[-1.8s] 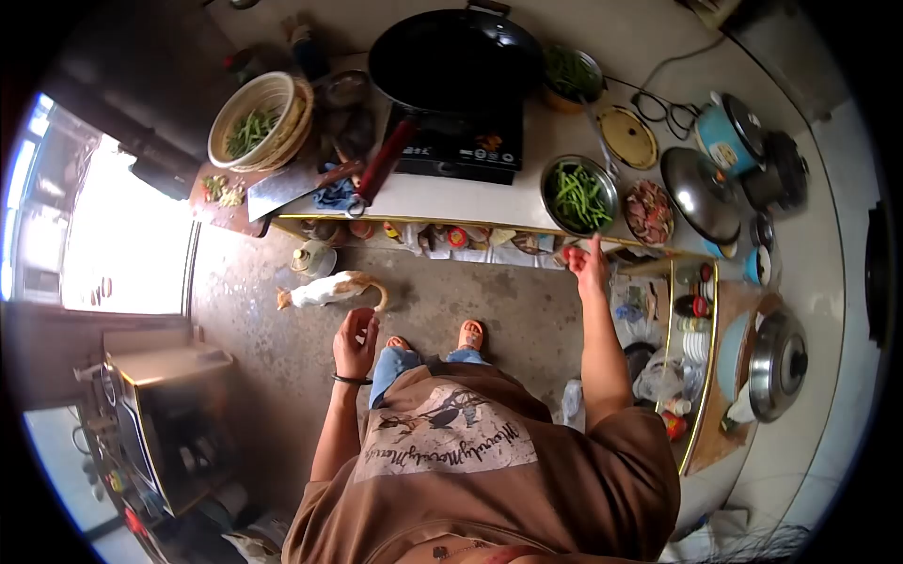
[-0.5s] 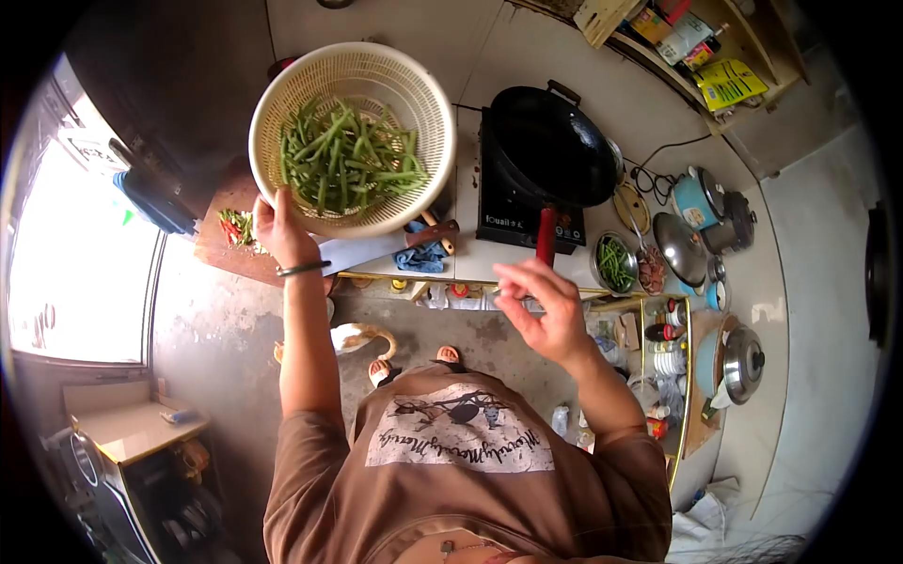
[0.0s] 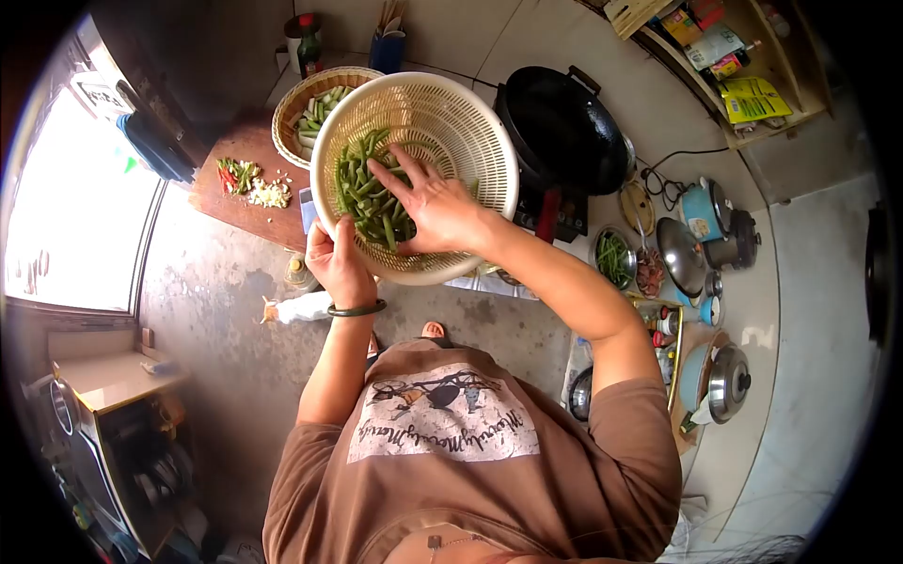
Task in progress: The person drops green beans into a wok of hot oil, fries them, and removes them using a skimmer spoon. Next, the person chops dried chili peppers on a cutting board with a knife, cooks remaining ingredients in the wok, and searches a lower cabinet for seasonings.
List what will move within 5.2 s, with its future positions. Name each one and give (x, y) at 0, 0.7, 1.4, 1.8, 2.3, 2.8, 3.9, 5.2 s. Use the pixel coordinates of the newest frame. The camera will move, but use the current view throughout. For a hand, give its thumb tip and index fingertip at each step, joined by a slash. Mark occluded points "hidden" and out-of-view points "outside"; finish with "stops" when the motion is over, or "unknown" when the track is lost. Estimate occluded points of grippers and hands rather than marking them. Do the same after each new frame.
white plastic colander: (415, 178) (457, 155) (480, 127) (496, 115) (427, 132) (413, 136) (418, 165) (421, 179)
raw green beans: (372, 195) (425, 159) (521, 70) (602, 55) (589, 130) (569, 154) (569, 154) (579, 135)
left hand: (345, 213)/(344, 229) (387, 185)/(387, 194) (420, 134)/(417, 152) (432, 122)/(431, 131) (338, 173)/(332, 169) (323, 181)/(318, 182) (340, 199)/(337, 220) (343, 221)/(347, 233)
right hand: (405, 251)/(376, 162) (425, 174)/(421, 128) (503, 94)/(512, 70) (599, 34)/(610, 22) (584, 132)/(598, 117) (593, 129)/(603, 113) (435, 225)/(411, 161) (574, 129)/(588, 117)

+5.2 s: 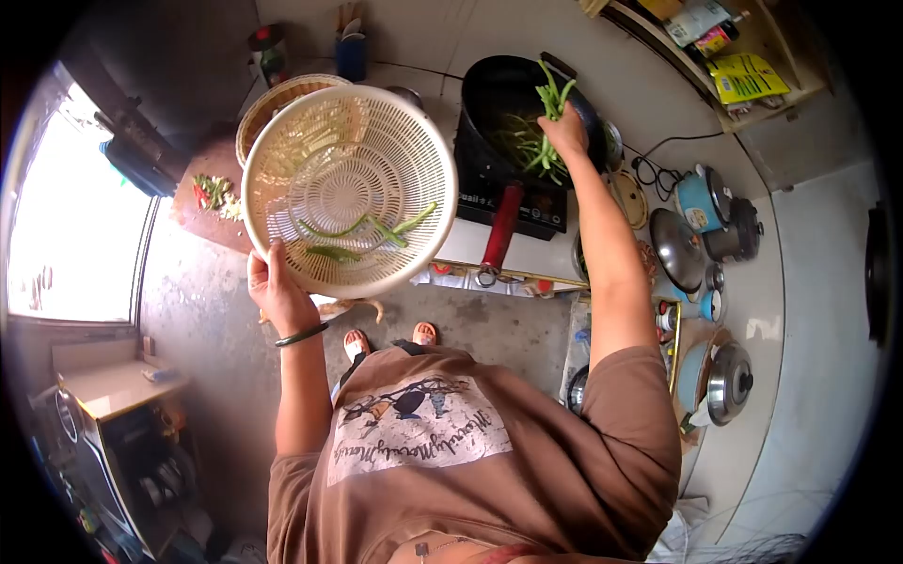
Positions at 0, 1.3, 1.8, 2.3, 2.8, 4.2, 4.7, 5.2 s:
white plastic colander: (350, 190) (190, 241) (278, 227) (244, 382) (166, 551) outside hidden hidden
left hand: (274, 241)/(278, 252) (268, 240)/(269, 261) (273, 247)/(274, 260) (258, 380)/(260, 370) (206, 563)/(200, 538) (330, 525)/(339, 518) outside outside
right hand: (540, 118)/(557, 104) (314, 272)/(327, 256) (418, 158)/(422, 151) (393, 306)/(353, 270) (164, 443)/(165, 441) outside outside outside

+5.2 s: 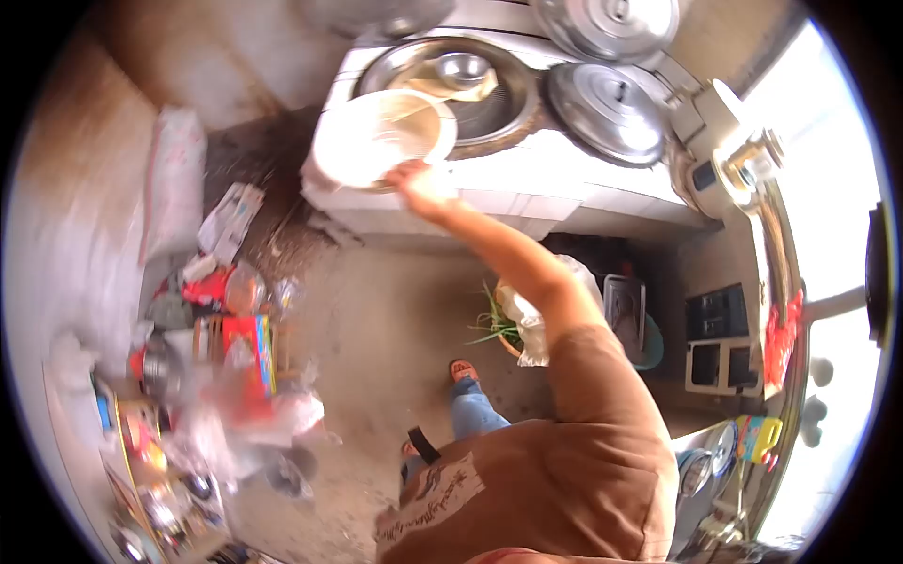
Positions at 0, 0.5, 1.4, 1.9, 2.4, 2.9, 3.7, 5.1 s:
white plastic colander: (384, 138) (367, 109) (218, 414) hidden hidden hidden hidden hidden
left hand: (385, 483)/(388, 486) (366, 422)/(370, 428) (408, 549)/(414, 549) (432, 563)/(440, 558) outside outside outside outside
right hand: (401, 188)/(389, 180) (350, 155)/(351, 149) outside outside outside outside outside outside

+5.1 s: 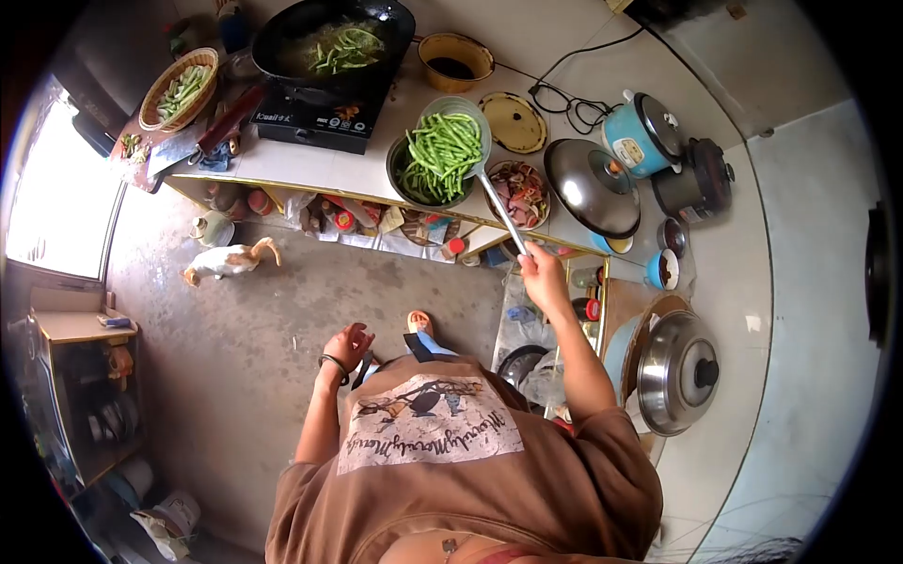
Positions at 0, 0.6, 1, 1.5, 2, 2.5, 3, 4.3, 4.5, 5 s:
metal skimmer spoon: (459, 138) (479, 127) (414, 72) (349, 5) (273, 5) (240, 34) outside (241, 34) (262, 27) outside
raw green beans: (347, 48) (347, 48) (347, 48) (347, 48) (347, 48) (332, 67) (340, 49) (274, 49) (298, 58) (319, 46)
scoop of fried green beans: (444, 145) (430, 166) stops
left hand: (372, 337)/(363, 328) (344, 347)/(338, 339) (307, 358)/(301, 349) (263, 333)/(259, 327) (236, 298)/(233, 294) (191, 281)/(192, 275) (198, 281)/(198, 276) (197, 289)/(197, 284) (199, 288)/(198, 283) (204, 285)/(203, 281)
right hand: (520, 256)/(523, 244) (527, 271)/(534, 251) (476, 221)/(467, 210) (428, 59)/(431, 56) (366, 45)/(369, 38) (313, 74)/(322, 60) (377, 60)/(382, 40) (302, 76)/(307, 66) (326, 80)/(332, 64) (388, 60)/(396, 45)

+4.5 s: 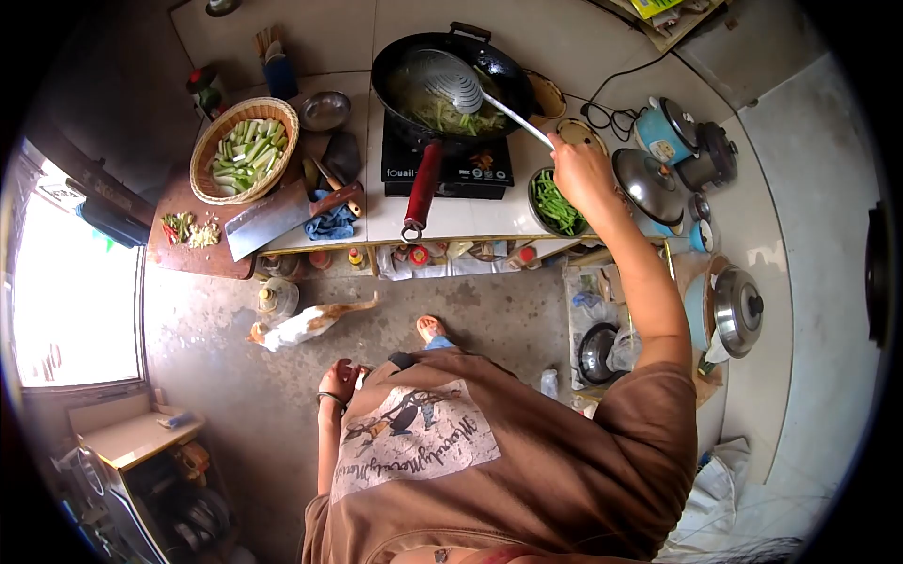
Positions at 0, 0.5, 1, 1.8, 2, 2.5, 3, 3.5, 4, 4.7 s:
metal skimmer spoon: (449, 82) (504, 54) (474, 82) (448, 49) (445, 72) (424, 110) (414, 114) (399, 120) (375, 130) (375, 130)
raw green beans: (449, 113) (467, 100) (440, 95) (441, 100) (449, 122) stops
left hand: (358, 368)/(349, 362) (365, 363)/(356, 358) (360, 368)/(349, 363) (357, 370)/(348, 366) (358, 372)/(348, 367) (430, 293)/(431, 270) (582, 365)/(594, 335) (563, 339)/(563, 304) (81, 381)/(95, 307) unknown
right hand: (559, 156)/(553, 138) (589, 137)/(586, 121) (557, 154)/(552, 148) (547, 117)/(539, 102) (555, 128)/(547, 114) (549, 171)/(544, 151) (531, 185)/(530, 167) (523, 176)/(519, 161) (530, 257)/(480, 128) outside

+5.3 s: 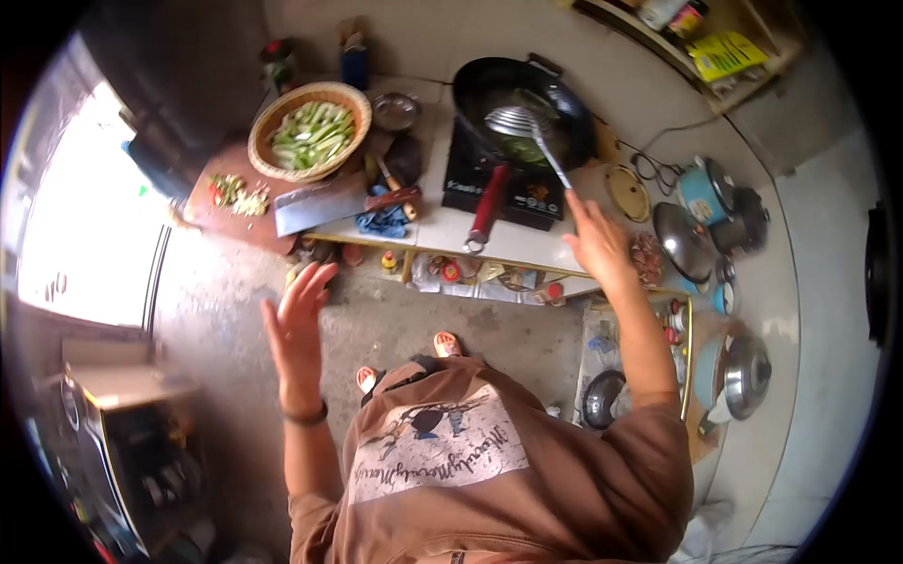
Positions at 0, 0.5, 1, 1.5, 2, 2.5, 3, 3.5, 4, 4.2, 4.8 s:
metal skimmer spoon: (518, 124) (512, 109) (523, 110) (578, 97) (543, 113) (523, 82) (528, 101) (582, 96) (549, 113) (543, 102) (512, 91)
raw green beans: (522, 148) (509, 138) (503, 131) (523, 134) (506, 120) (493, 105) (515, 130) (528, 125) (524, 130) (514, 120) (526, 142)
left hand: (262, 300)/(314, 265) (408, 322)/(397, 309) (394, 335)/(382, 325) (366, 380)/(360, 386) (353, 388)/(353, 400) (352, 390)/(353, 402) (351, 385)/(353, 397) (359, 388)/(357, 397) stops
right hand: (572, 239)/(574, 194) (618, 211)/(611, 184) (609, 216)/(603, 191) (634, 188)/(630, 169) (613, 196)/(601, 183) (603, 184)/(597, 177) (603, 197)/(599, 172) (631, 187)/(630, 169) (607, 188)/(598, 177) (612, 187)/(603, 175) (593, 177)/(584, 156)

